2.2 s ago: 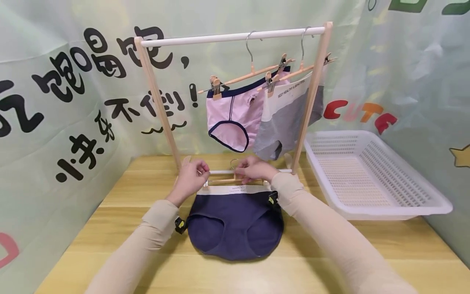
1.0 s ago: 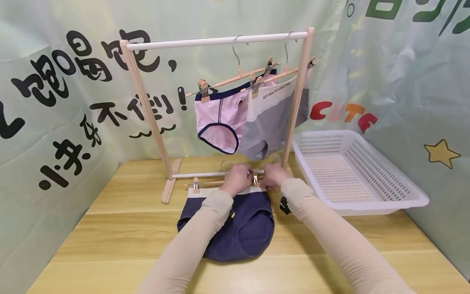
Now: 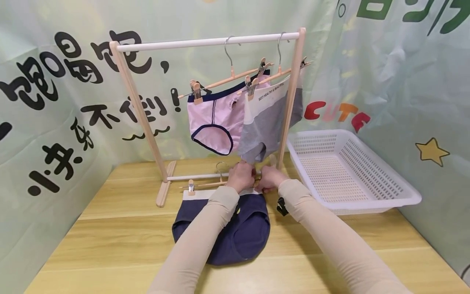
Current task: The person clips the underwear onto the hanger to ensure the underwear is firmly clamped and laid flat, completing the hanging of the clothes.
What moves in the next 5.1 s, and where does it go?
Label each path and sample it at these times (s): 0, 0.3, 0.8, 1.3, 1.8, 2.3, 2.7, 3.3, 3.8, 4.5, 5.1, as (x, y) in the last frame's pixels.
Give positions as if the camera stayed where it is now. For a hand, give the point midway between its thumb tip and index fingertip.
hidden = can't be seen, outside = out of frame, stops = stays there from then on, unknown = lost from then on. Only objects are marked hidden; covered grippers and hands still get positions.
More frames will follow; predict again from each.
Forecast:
left hand: (258, 177) (255, 177) (252, 178) (252, 176) (253, 176) (253, 174) (254, 173) (252, 174) (250, 171) (252, 172) (254, 175)

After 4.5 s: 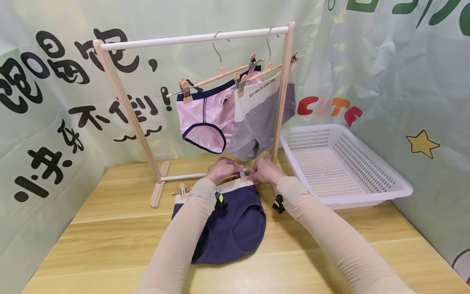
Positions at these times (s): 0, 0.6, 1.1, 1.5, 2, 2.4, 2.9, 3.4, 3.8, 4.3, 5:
navy underwear with cream waistband: (222, 221) (223, 222) (221, 222) (221, 222) (219, 223) (220, 224) (218, 226) (199, 214) (185, 201) (168, 189) (144, 159)
wooden clip hanger: (213, 181) (215, 183) (216, 183) (214, 182) (214, 183) (213, 185) (208, 185) (191, 176) (175, 164) (158, 152) (139, 123)
left hand: (247, 170) (248, 173) (233, 170) (201, 179) (199, 188) (198, 192) (192, 193) (173, 185) (158, 175) (139, 164) (118, 134)
right hand: (254, 180) (257, 181) (259, 177) (269, 168) (283, 154) (285, 137) (280, 114) stops

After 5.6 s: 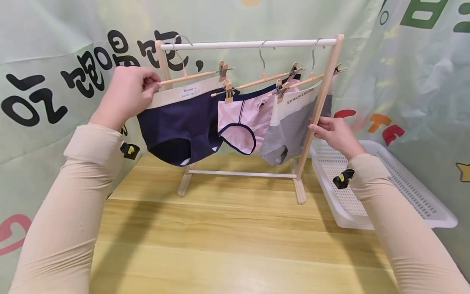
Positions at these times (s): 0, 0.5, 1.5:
navy underwear with cream waistband: (181, 123) (189, 117) (202, 126)
wooden clip hanger: (186, 78) (197, 74) (216, 81)
left hand: (163, 83) (174, 77) (195, 82)

